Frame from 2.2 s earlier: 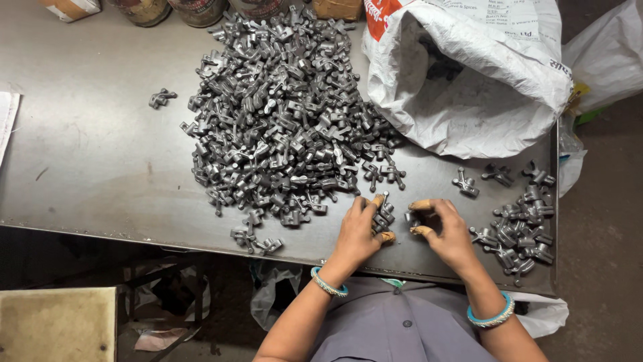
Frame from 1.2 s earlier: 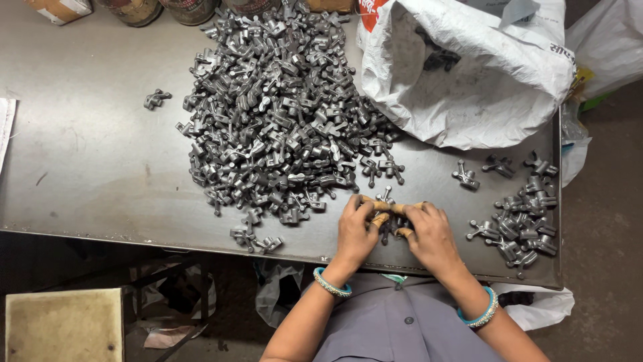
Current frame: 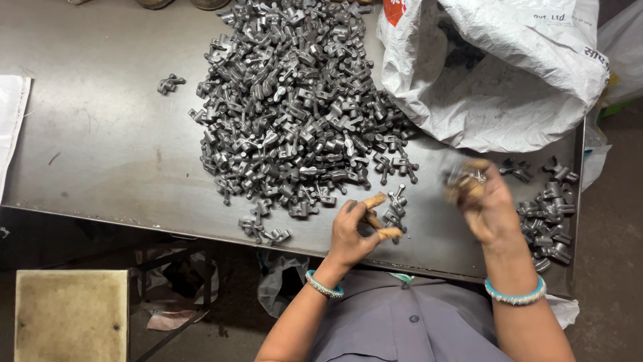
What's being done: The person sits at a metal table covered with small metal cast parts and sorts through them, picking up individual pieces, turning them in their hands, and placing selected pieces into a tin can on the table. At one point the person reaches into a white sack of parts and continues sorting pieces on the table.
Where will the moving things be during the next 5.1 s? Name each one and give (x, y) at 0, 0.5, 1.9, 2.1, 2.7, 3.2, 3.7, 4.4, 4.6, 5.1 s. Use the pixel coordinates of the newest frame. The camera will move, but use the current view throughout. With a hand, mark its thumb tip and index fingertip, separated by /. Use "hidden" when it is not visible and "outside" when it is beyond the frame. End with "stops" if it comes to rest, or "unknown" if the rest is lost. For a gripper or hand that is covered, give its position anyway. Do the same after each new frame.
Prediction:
small metal cast part: (398, 200) (411, 212) hidden hidden hidden hidden hidden hidden hidden hidden
small metal cast part: (405, 166) (405, 166) (405, 166) (398, 166) (435, 206) (439, 208) (426, 214) hidden hidden hidden
small metal cast part: (383, 165) (383, 165) (383, 163) (381, 164) (394, 181) (406, 196) (398, 199) (398, 199) (395, 204) (410, 215)
left hand: (384, 229)/(374, 206) (377, 217)/(379, 196) (395, 233)/(384, 163) (392, 228)/(382, 160) (404, 236)/(404, 175) (415, 222)/(419, 201) (390, 224)/(388, 205) (373, 217)/(372, 191) (375, 213)/(370, 184) (397, 218)/(389, 189)
right hand: (451, 189)/(454, 177) (417, 228)/(412, 214) (425, 165)/(430, 139) (404, 179)/(397, 156) (447, 217)/(454, 195) (454, 209)/(450, 203) (440, 216)/(440, 212) (409, 204)/(404, 184) (404, 210)/(403, 192) (422, 215)/(416, 208)

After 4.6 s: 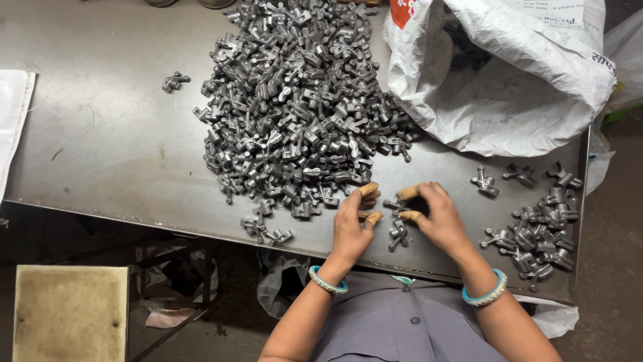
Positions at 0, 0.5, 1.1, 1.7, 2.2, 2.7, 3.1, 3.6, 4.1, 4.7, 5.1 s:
small metal cast part: (399, 234) (399, 234) (393, 236) (421, 225) (433, 229) hidden hidden hidden hidden hidden hidden
small metal cast part: (398, 207) (413, 218) hidden hidden hidden hidden hidden hidden hidden hidden hidden
small metal cast part: hidden hidden hidden (366, 175) (395, 206) (398, 211) (416, 219) (436, 187) hidden hidden hidden
bunch of metal cast parts: hidden hidden hidden hidden hidden hidden hidden hidden (306, 174) (351, 208) (400, 205)
left hand: (378, 216)/(373, 187) (399, 221)/(392, 192) (368, 194)/(367, 167) (372, 189)/(373, 181) (394, 213)/(393, 209) (374, 209)/(369, 195) (402, 219)/(405, 205) (381, 211)/(373, 192) (329, 182)/(314, 143) (366, 199)/(361, 169) (399, 219)/(402, 183)
right hand: (406, 214)/(406, 196) (424, 219)/(419, 212) (414, 242)/(387, 229) (430, 233)/(429, 216) (441, 220)/(434, 212) (408, 217)/(403, 194) (427, 220)/(423, 209) (441, 191)/(434, 179) (342, 169)/(330, 130) (387, 175)/(377, 158) (449, 200)/(450, 181)

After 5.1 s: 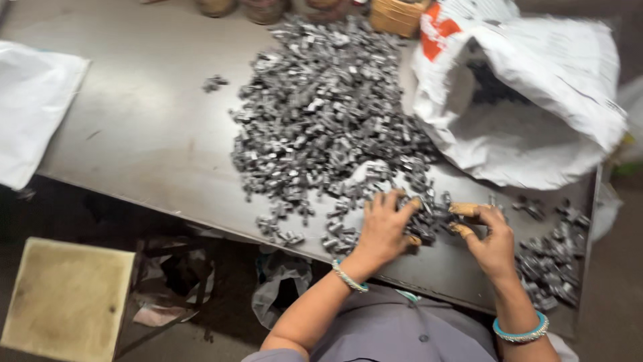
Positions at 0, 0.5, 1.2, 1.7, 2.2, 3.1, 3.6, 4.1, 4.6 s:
bunch of metal cast parts: (420, 216) (442, 193) stops
small metal cast part: hidden (456, 213) (466, 248) (461, 257) hidden hidden hidden hidden hidden
small metal cast part: hidden hidden hidden hidden (445, 228) (453, 255) (510, 149) hidden hidden
small metal cast part: hidden hidden hidden hidden hidden (449, 207) (449, 207) (458, 236) (443, 248)
left hand: (410, 238)/(416, 203) (387, 264)/(387, 221) (384, 227)/(391, 201) (387, 228)/(393, 200) (388, 243)/(397, 229) (414, 260)/(419, 230) (415, 260)/(416, 233) (426, 257)/(425, 232) (430, 250)/(433, 241)
right hand: (459, 225)/(462, 207) (445, 223)/(458, 198) (480, 254)/(478, 241) (471, 250)/(470, 237) (439, 234)/(450, 217) (467, 259)/(459, 248) (469, 216)/(482, 189) (456, 249)/(466, 225) (455, 252)/(453, 243)

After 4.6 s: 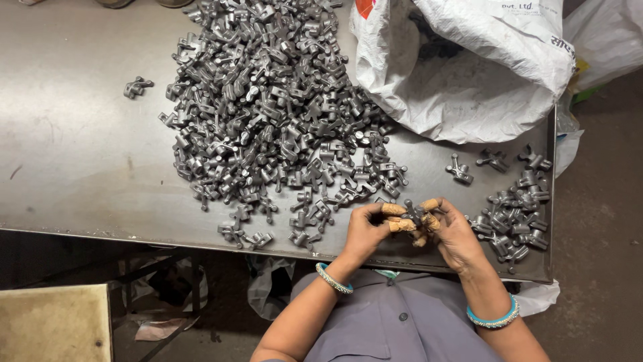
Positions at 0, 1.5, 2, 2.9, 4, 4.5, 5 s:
small metal cast part: hidden (393, 176) (393, 176) (407, 214) hidden hidden hidden
small heap of metal cast parts: (516, 216) (516, 216) (516, 216) (516, 216) (516, 216) (516, 216) (527, 209)
left hand: (401, 222)/(403, 211) (376, 212)/(373, 193) (374, 218)/(374, 199) (391, 219)/(391, 210) (383, 232)/(381, 202) (392, 228)/(387, 200) (411, 251)/(420, 224)
right hand: (426, 218)/(424, 209) (421, 186)/(433, 163) (393, 185)/(394, 163) (418, 214)/(415, 208) (491, 182)/(500, 170) (476, 216)/(487, 206) (494, 237)/(504, 219)

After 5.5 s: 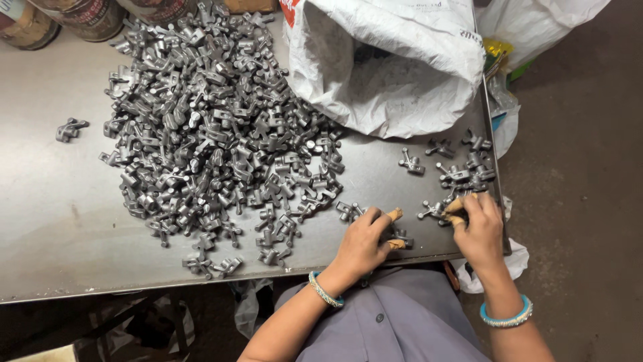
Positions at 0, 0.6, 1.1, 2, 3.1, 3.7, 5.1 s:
small metal cast part: (411, 163) (411, 163) (436, 159) hidden hidden hidden hidden
small heap of metal cast parts: (466, 189) (480, 184) (465, 193) (470, 163) (468, 153) (461, 162) (461, 162)
left hand: (390, 243)/(393, 218) (397, 244)/(408, 203) (405, 236)/(413, 198) (404, 209)/(416, 186) (416, 243)/(423, 207) (412, 245)/(403, 189) (417, 255)/(424, 186)
right hand: (454, 216)/(456, 206) (418, 199)/(418, 186) (434, 160)/(433, 152) (453, 195)/(449, 185) (432, 130)/(448, 104) (432, 194)/(439, 178) outside

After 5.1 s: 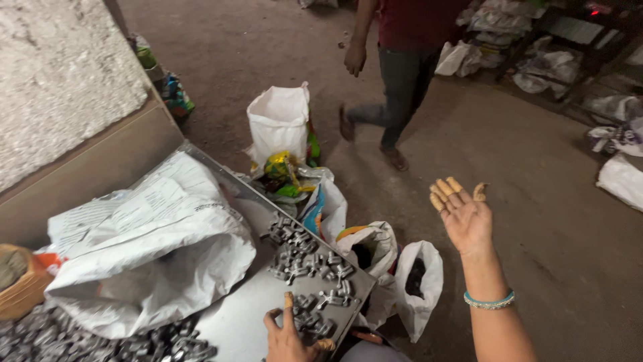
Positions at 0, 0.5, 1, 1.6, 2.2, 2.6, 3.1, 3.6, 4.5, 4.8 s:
left hand: (328, 345)/(287, 292) (326, 345)/(294, 293) (297, 299)/(295, 276) (307, 325)/(291, 285) (307, 335)/(286, 288) (315, 340)/(286, 292) (305, 333)/(287, 290) (308, 337)/(283, 290) outside/(251, 355) outside/(225, 361)
right hand: (476, 184)/(442, 174) (358, 260)/(335, 268) (364, 240)/(341, 245) (355, 226)/(328, 233) (326, 231)/(301, 242) (335, 233)/(306, 232) (327, 228)/(307, 227) (319, 240)/(300, 243) (301, 342)/(279, 308) (282, 350)/(269, 315)

